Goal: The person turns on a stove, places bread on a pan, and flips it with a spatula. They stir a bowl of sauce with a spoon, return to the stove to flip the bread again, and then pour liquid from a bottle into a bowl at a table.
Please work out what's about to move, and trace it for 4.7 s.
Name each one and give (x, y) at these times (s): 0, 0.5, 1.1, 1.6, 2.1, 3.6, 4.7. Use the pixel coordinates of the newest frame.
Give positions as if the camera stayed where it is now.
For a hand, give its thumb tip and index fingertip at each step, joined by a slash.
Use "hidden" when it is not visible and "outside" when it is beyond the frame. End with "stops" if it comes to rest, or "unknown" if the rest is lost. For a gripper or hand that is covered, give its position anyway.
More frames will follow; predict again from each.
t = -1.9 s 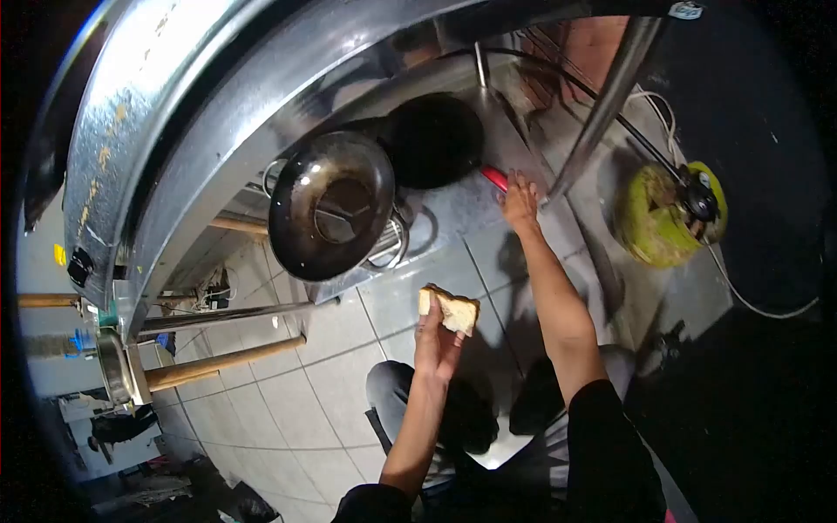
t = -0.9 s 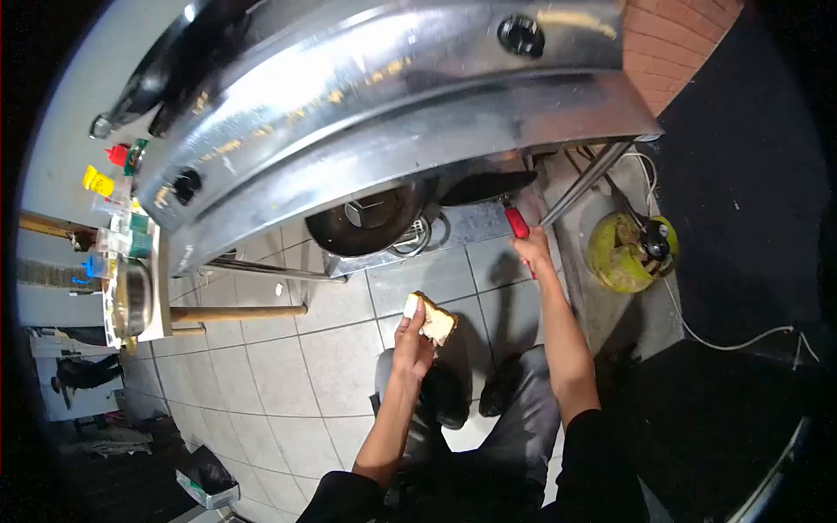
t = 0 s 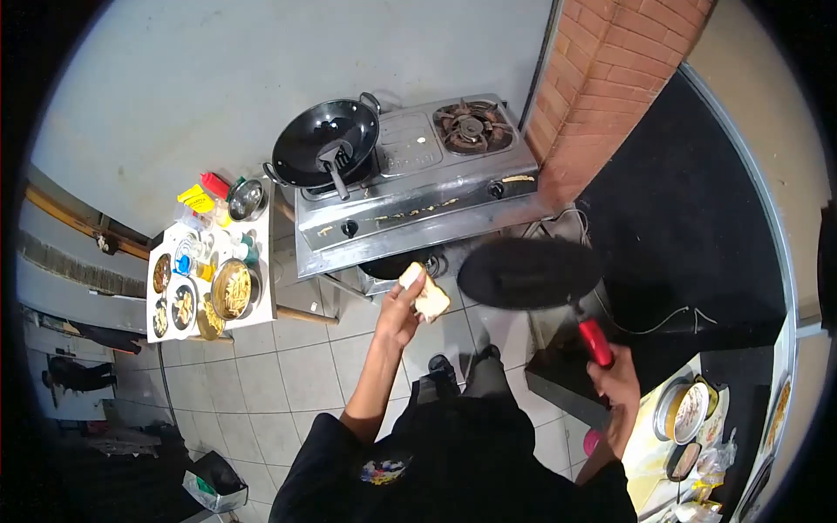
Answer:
slice of bread: (425, 293) (426, 227) (434, 177) (435, 165) (438, 169) (437, 235) (420, 303)
flat black pan with red handle: (528, 273) (490, 114) (467, 116) stops
left hand: (421, 277)/(421, 273) (419, 212)/(419, 211) (424, 164)/(422, 167) (428, 153)/(427, 156) (431, 155)/(429, 159) (430, 223)/(424, 226) (412, 295)/(407, 297)
right hand: (588, 367)/(599, 348) (529, 199)/(535, 199) (504, 183)/(511, 184) (513, 190)/(517, 187) (520, 185)/(525, 184) (494, 195)/(498, 196) (506, 195)/(499, 187)

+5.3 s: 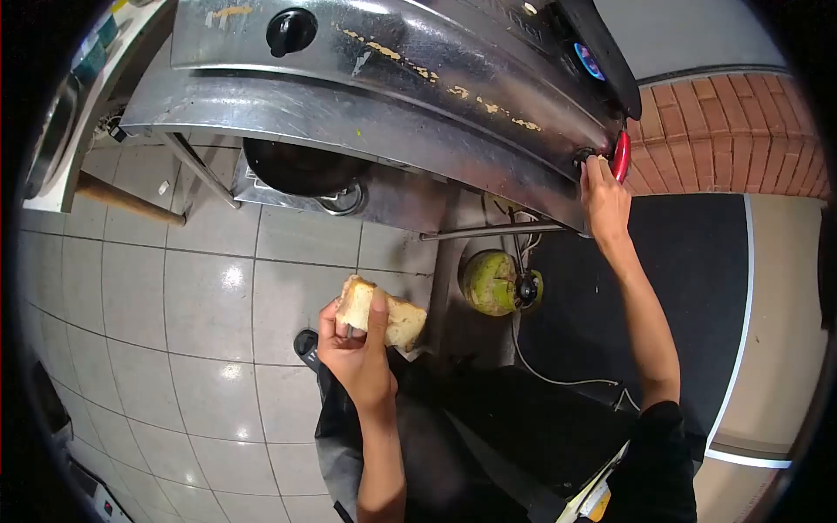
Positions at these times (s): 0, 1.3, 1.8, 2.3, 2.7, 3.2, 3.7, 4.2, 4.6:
slice of bread: (382, 314) (384, 309) (385, 308) (388, 308) (388, 310) (403, 305) (612, 161) (657, 70) (631, 35)
left hand: (380, 298)/(359, 292) (378, 300)/(358, 294) (379, 298)/(360, 289) (382, 296)/(365, 288) (383, 298)/(365, 288) (401, 289)/(375, 283) (624, 122)/(581, 103) (659, 38)/(624, 26) (631, 10)/outside
right hand: (586, 169)/(591, 169) (588, 164)/(593, 165) (588, 162)/(593, 167) (587, 162)/(590, 169) (583, 165)/(590, 167) (585, 172)/(596, 169) (666, 160)/(673, 143) (623, 74)/(614, 59) (692, 87)/(695, 91)

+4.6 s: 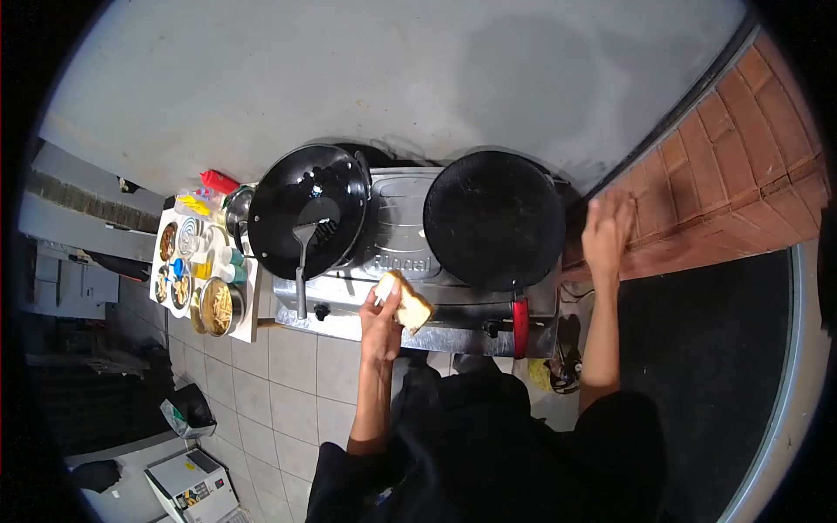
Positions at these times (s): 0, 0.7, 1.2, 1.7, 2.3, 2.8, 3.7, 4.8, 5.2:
slice of bread: (405, 302) (365, 312) (307, 326) (241, 327) (260, 313) (273, 298) (257, 317) (292, 300) (332, 298)
slotted spatula with gray handle: (303, 248) (303, 248) (303, 248) (307, 259) (324, 226) (344, 224) (305, 249) (365, 224) (515, 230)
left hand: (397, 288)/(394, 279) (362, 298)/(359, 289) (303, 315)/(304, 304) (228, 317)/(232, 311) (249, 301)/(253, 295) (263, 286)/(270, 278) (247, 311)/(255, 304) (282, 292)/(287, 285) (324, 290)/(325, 280)
right hand: (602, 203)/(624, 192) (449, 245)/(478, 211) (433, 240)/(439, 229) (326, 312)/(304, 297) (326, 241)/(326, 230) (354, 250)/(352, 238) (306, 260)/(297, 252) (395, 224)/(391, 221) (567, 233)/(558, 231)

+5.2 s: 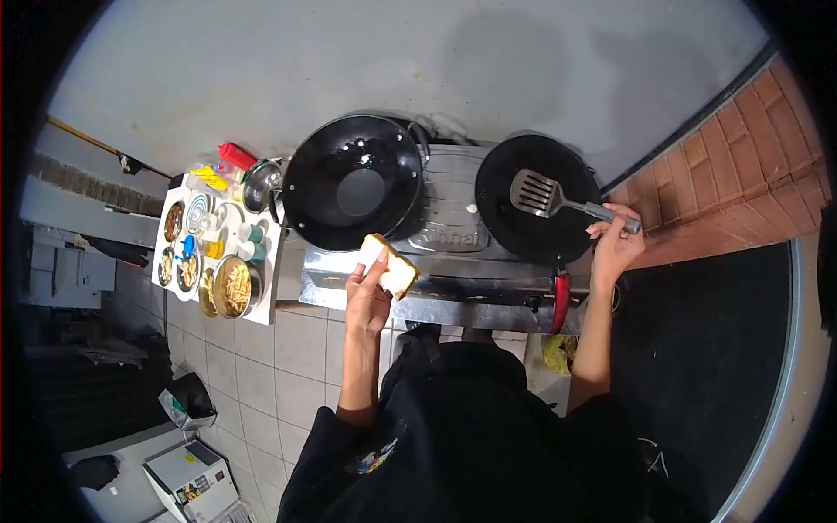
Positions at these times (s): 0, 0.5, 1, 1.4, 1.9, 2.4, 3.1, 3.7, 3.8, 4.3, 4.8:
slice of bread: (388, 265) (410, 279) (405, 279) (403, 278) (409, 277) (403, 278) (399, 278) (449, 259) (476, 246) (552, 208) (554, 206)
slotted spatula with gray handle: (572, 205) (554, 202) (568, 204) (554, 201) (548, 212) (563, 222) (541, 219) (615, 239) (618, 241) (648, 248) (655, 243)
left hand: (384, 256)/(379, 248) (403, 270)/(396, 264) (398, 271)/(391, 263) (396, 269)/(391, 263) (401, 266)/(395, 260) (396, 270)/(390, 262) (394, 270)/(388, 263) (448, 250)/(437, 242) (478, 238)/(467, 229) (554, 204)/(537, 188) (550, 166)/(531, 145)
right hand: (621, 209)/(612, 207) (581, 199)/(579, 200) (601, 199)/(595, 200) (586, 201)/(581, 204) (581, 210)/(576, 213) (596, 213)/(589, 217) (580, 213)/(573, 216) (654, 238)/(643, 239) (654, 241)/(644, 242) (671, 257)/(662, 256) (673, 256)/(665, 255)

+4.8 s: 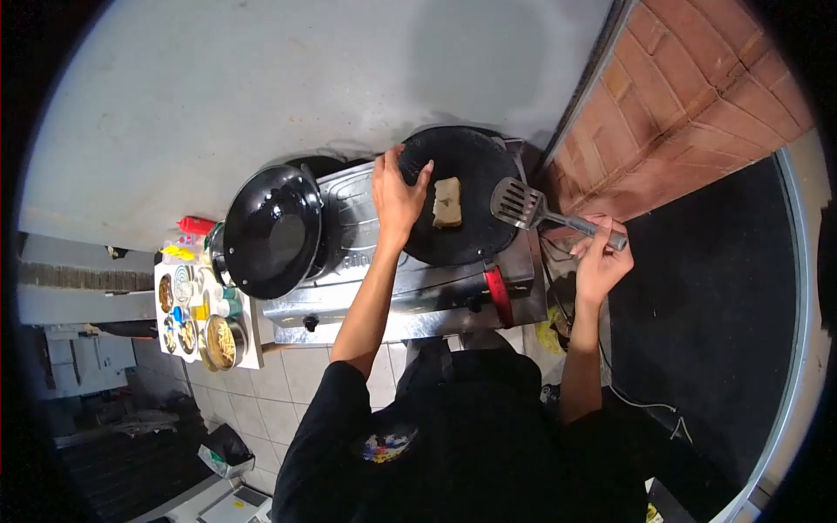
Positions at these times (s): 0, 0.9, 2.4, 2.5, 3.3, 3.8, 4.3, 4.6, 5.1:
slotted spatula with gray handle: (553, 217) (534, 222) (509, 224) (505, 224) (507, 233) (511, 223) (502, 204) (508, 198) (508, 199)
left hand: (429, 163)/(402, 148) (458, 231)/(452, 212) (387, 258)/(382, 246) (386, 262)/(383, 250) (387, 283)/(383, 267) (398, 288)/(395, 270) unknown
right hand: (604, 220)/(594, 220) (581, 213)/(571, 216) (524, 208)/(528, 207) (522, 207)/(527, 207) (548, 209)/(546, 212) (527, 202)/(529, 208) (518, 178)/(523, 182) (524, 166)/(525, 171) (530, 171)/(532, 174)

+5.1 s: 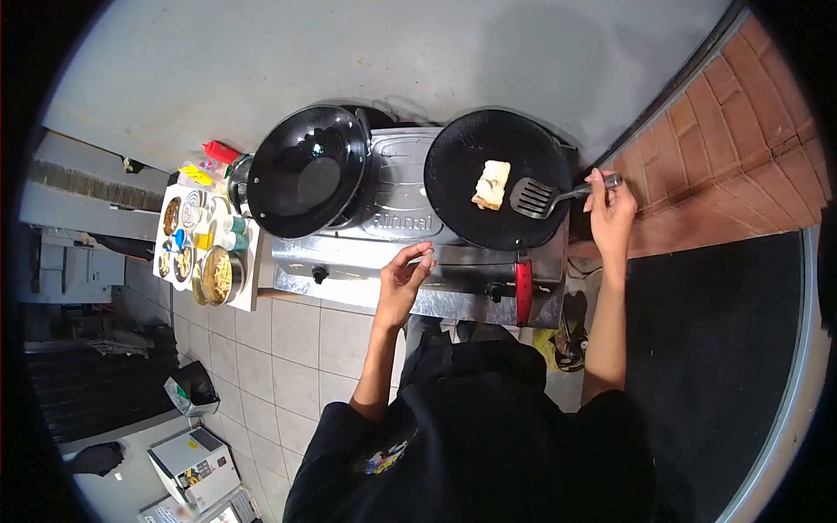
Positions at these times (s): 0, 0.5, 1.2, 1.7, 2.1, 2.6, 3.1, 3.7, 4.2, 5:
slotted spatula with gray handle: (564, 196) (557, 191) (355, 194) (367, 233) (378, 219) (374, 219) (381, 217) stops
left hand: (429, 260)/(428, 245) (369, 252)/(410, 229) (264, 297)/(297, 259) (272, 258)/(303, 234) (286, 261)/(306, 246) (255, 252)/(293, 243) (270, 261)/(313, 252) (459, 470)/(494, 458) outside outside
right hand: (593, 174)/(592, 179) (622, 190)/(615, 192) (396, 230)/(377, 223) (406, 271)/(400, 245) (412, 253)/(418, 238) (405, 260)/(415, 234) (402, 304)/(408, 285) (477, 480)/(486, 477) outside outside

